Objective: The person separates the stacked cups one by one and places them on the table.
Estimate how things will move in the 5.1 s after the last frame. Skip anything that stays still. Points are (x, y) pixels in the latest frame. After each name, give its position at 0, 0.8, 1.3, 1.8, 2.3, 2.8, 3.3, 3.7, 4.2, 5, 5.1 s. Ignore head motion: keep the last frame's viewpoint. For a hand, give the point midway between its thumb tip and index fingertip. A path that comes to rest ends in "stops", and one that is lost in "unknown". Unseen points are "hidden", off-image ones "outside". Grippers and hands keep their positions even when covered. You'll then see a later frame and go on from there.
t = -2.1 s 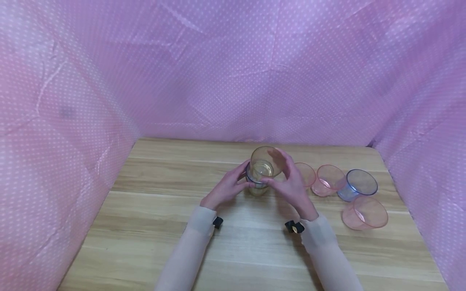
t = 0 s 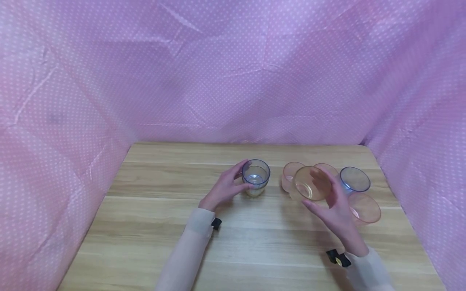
yellow plastic cup: (309, 186) (320, 201) (322, 205) (325, 207) (328, 207) stops
right hand: (311, 188) (322, 201) (323, 204) (325, 206) (328, 207) (330, 207) (335, 201) (337, 196) (316, 191) (278, 179) (274, 178)

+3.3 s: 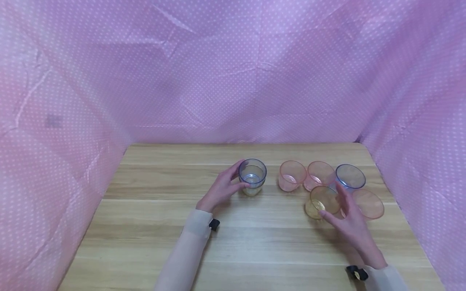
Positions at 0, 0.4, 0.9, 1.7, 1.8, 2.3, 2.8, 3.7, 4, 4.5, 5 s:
right hand: (330, 198) (332, 193) (311, 187) (274, 176) (270, 175) (259, 174) (255, 174) (251, 176) stops

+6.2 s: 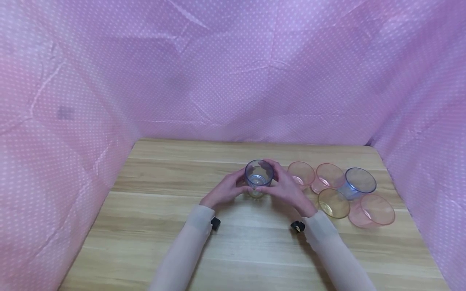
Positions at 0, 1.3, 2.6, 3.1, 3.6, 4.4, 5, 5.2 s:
blue plastic cup: (258, 175) (261, 173) (266, 169) (269, 171) (274, 175) (286, 183) (293, 190) (294, 193)
right hand: (258, 175) (261, 172) (267, 170) (269, 172) (274, 176) (286, 184) (293, 192) (296, 195)

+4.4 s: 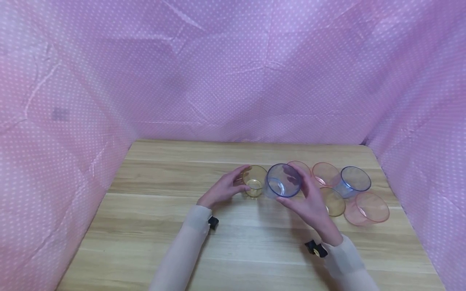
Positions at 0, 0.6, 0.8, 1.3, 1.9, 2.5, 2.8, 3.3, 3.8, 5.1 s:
blue plastic cup: (282, 182) (289, 189) (291, 192) (294, 195) (295, 198) (296, 201) stops
right hand: (283, 183) (289, 192) (292, 194) (295, 197) (295, 200) (297, 201) (298, 203) (301, 204) (301, 202) (305, 183)

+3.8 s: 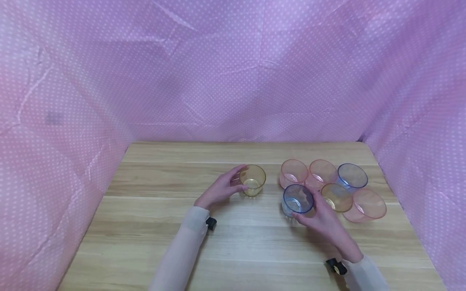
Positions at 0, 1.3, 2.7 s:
yellow plastic cup: (252, 179) (252, 180) (264, 173)
right hand: (299, 201) (302, 182) (303, 178)

